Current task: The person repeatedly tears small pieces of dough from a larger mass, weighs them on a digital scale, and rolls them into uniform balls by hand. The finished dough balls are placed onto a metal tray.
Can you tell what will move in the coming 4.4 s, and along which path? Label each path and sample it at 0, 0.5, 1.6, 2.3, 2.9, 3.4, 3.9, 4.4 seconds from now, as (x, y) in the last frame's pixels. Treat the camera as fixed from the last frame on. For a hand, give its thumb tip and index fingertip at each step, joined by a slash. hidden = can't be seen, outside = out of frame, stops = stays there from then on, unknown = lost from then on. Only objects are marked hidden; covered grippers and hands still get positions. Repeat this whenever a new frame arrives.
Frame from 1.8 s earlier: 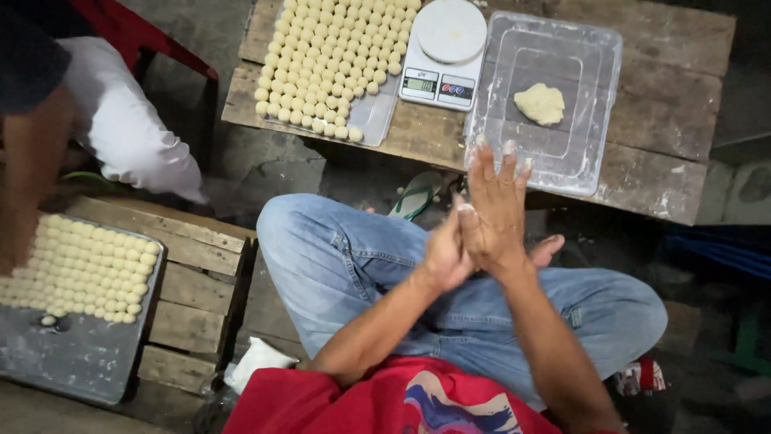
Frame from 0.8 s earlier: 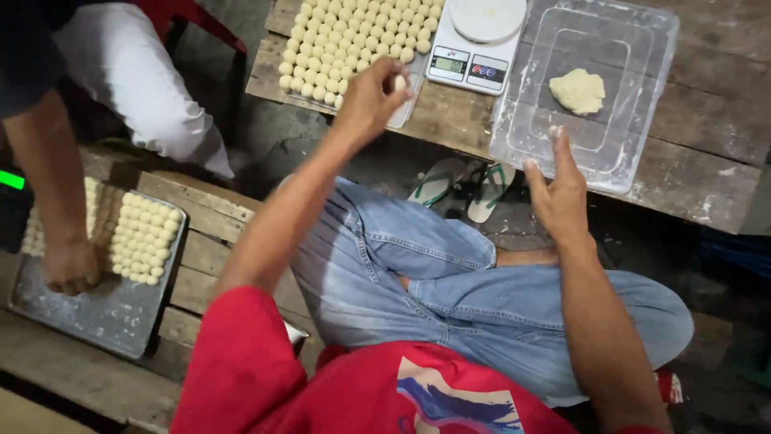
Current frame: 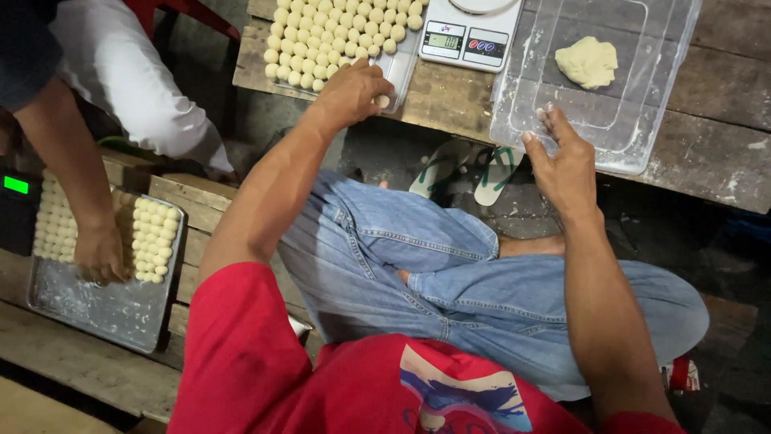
left hand: (374, 108)/(389, 93) (378, 110)/(385, 99) (373, 60)/(362, 39) (377, 55)/(369, 34) (551, 132)/(559, 92) (568, 93)/(599, 51) (557, 91)/(606, 58) (546, 97)/(601, 56)
right hand: (526, 137)/(557, 107) (527, 138)/(557, 108) (589, 116)/(600, 103) (589, 115)/(602, 102) (598, 87)/(626, 57) (599, 86)/(617, 62) (598, 88)/(605, 79) (614, 94)/(625, 91)

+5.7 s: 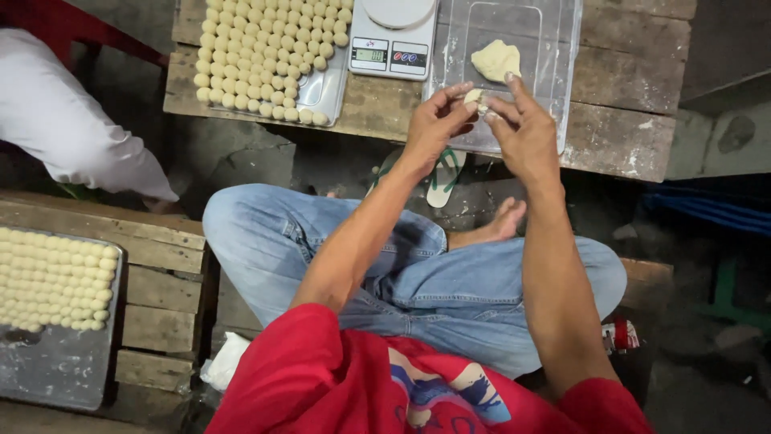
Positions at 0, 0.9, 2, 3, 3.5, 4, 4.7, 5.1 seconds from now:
large dough lump: (495, 60) (495, 60) (518, 54) (506, 57) (507, 59) (500, 56) stops
small dough portion: (475, 100) (408, 39) outside outside outside outside outside outside
tiny dough scrap: hidden hidden hidden hidden (533, 64) (524, 58) outside hidden
left hand: (473, 105)/(472, 86) (415, 43)/(401, 37) (512, 79)/(513, 39) (522, 83)/(524, 48) (532, 92)/(520, 46) (530, 74)/(524, 46) outside outside
right hand: (490, 118)/(512, 77) (510, 92)/(528, 77) (539, 80)/(549, 69) (526, 69)/(528, 64) (531, 65)/(536, 64) (537, 44)/(528, 54) (565, 23)/(553, 40) (556, 27)/(550, 42)

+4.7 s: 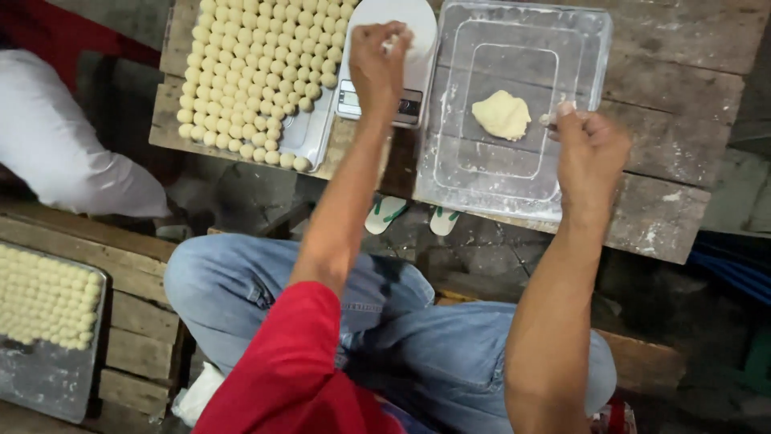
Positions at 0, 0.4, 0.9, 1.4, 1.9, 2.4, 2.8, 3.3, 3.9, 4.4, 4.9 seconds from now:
small dough portion: (393, 43) (395, 39) (461, 104) hidden hidden hidden hidden hidden hidden hidden hidden
left hand: (408, 37)/(403, 28) (389, 33)/(381, 19) (457, 103)/(453, 102) (448, 98)/(473, 91) (417, 153)/(459, 125) (394, 169)/(454, 174) (392, 187)/(439, 196) (388, 187)/(424, 174) (394, 186)/(429, 175) (418, 224)/(429, 221) (346, 188)/(401, 154)
right hand: (565, 106)/(552, 120) (554, 110)/(547, 123) (478, 126)/(500, 97) (442, 139)/(448, 127) (384, 213)/(394, 141) (370, 283)/(381, 193) (365, 262)/(359, 199) (381, 240)/(378, 182) (387, 223)/(391, 166) (366, 236)/(378, 175) (363, 255)/(376, 210)

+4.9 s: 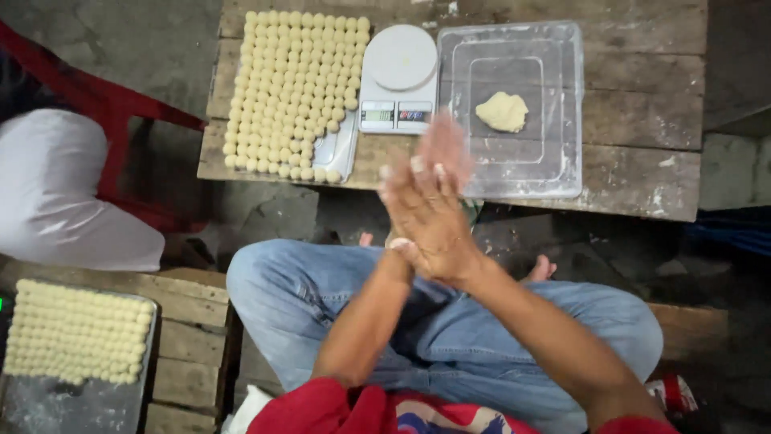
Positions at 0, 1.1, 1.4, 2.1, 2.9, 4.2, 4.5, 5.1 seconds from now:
left hand: (385, 165)/(427, 134) (397, 164)/(432, 143) (411, 203)/(442, 171) (442, 200)/(456, 189) (429, 182)/(437, 184) (311, 153)/(315, 138) (306, 157)/(314, 142) (308, 157)/(319, 148)
right hand: (407, 216)/(416, 171) (407, 219)/(398, 156) (398, 233)/(388, 174) (403, 218)/(393, 160) (415, 196)/(418, 154) (456, 194)/(469, 152) (457, 192)/(466, 157) (465, 203)/(468, 185)

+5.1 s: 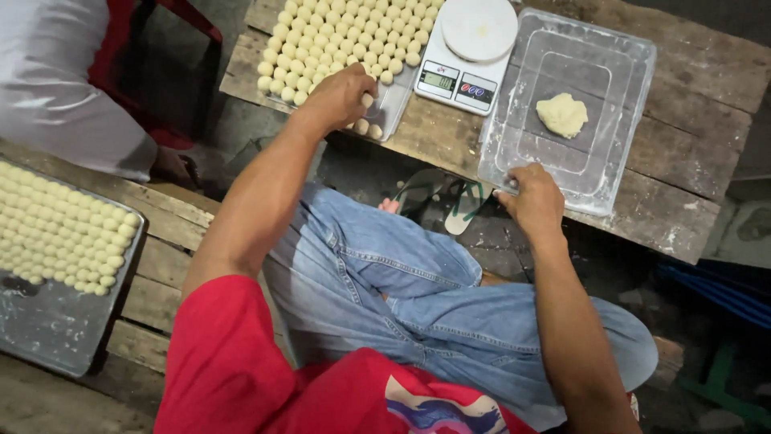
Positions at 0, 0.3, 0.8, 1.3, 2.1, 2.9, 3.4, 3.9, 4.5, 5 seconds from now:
left hand: (359, 105)/(372, 99) (367, 108)/(370, 90) (364, 105)/(371, 90) (361, 100)/(370, 86) (368, 113)/(365, 104) (358, 104)/(364, 101) (356, 102)/(368, 91) (366, 106)/(375, 103) (506, 156)/(523, 123) (568, 142)/(579, 110)
right hand: (501, 197)/(510, 180) (503, 196)/(509, 182) (497, 192)/(501, 185) (493, 192)/(501, 188) (492, 194)/(501, 186) (496, 194)/(502, 183) (497, 193)/(502, 185) (507, 181)/(516, 175) (569, 143)/(602, 123) (583, 133)/(591, 116)

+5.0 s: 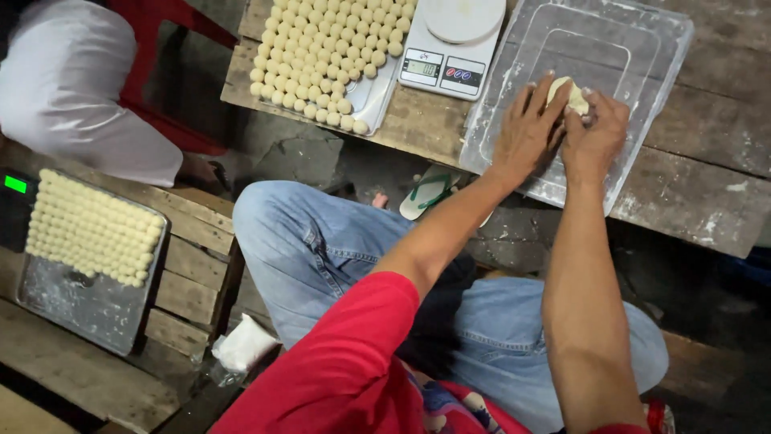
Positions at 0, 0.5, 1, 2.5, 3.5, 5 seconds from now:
large dough lump: (567, 96) (560, 99) (560, 101) (560, 102) (553, 102) (553, 102)
small dough portion: hidden hidden hidden (605, 94) hidden (452, 11)
left hand: (564, 121)/(570, 84) (550, 121)/(572, 89) (547, 126)/(567, 87) (559, 124)/(567, 80) (472, 4)/outside (455, 173)/(456, 179)
right hand: (577, 111)/(585, 91) (576, 112)/(587, 99) (568, 111)/(577, 102) (600, 92)/(600, 86) (623, 81)/(604, 93) (490, 194)/(494, 174)

